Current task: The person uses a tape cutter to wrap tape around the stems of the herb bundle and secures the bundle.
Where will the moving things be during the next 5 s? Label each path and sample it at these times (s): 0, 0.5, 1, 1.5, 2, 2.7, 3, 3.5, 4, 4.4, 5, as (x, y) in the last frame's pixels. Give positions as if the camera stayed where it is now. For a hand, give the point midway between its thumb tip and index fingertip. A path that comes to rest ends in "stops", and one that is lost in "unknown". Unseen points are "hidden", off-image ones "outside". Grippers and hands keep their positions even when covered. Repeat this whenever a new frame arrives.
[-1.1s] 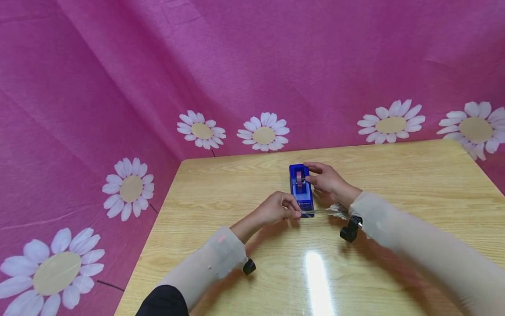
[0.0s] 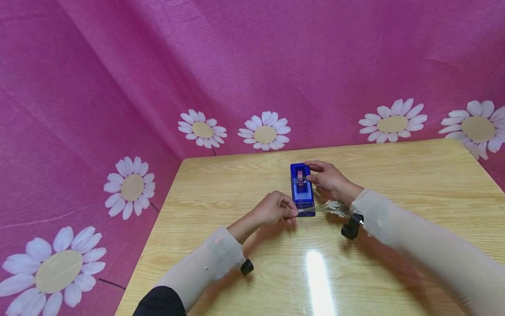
pink and pale green herb bundle: (313, 209) (314, 210) (314, 209) (314, 208) (314, 212) (314, 211) (315, 210) (314, 216) (315, 220) (311, 220) (301, 212)
left hand: (298, 212) (300, 211) (298, 211) (300, 210) (303, 211) (303, 209) (302, 209) (301, 215) (304, 218) (300, 220) (284, 215)

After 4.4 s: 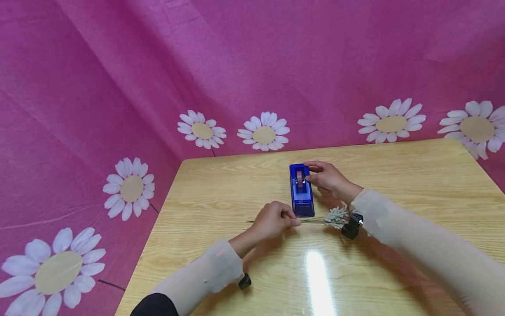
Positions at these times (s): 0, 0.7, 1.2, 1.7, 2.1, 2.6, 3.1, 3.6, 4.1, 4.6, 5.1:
pink and pale green herb bundle: (310, 220) (300, 212) (288, 200) (272, 179) (262, 174) (256, 174) (257, 182) (259, 186) (264, 189) stops
left hand: (299, 220) (283, 215) (271, 206) (260, 194) (256, 192) (255, 193) (259, 197) (261, 200) (260, 200) (260, 199) (260, 194)

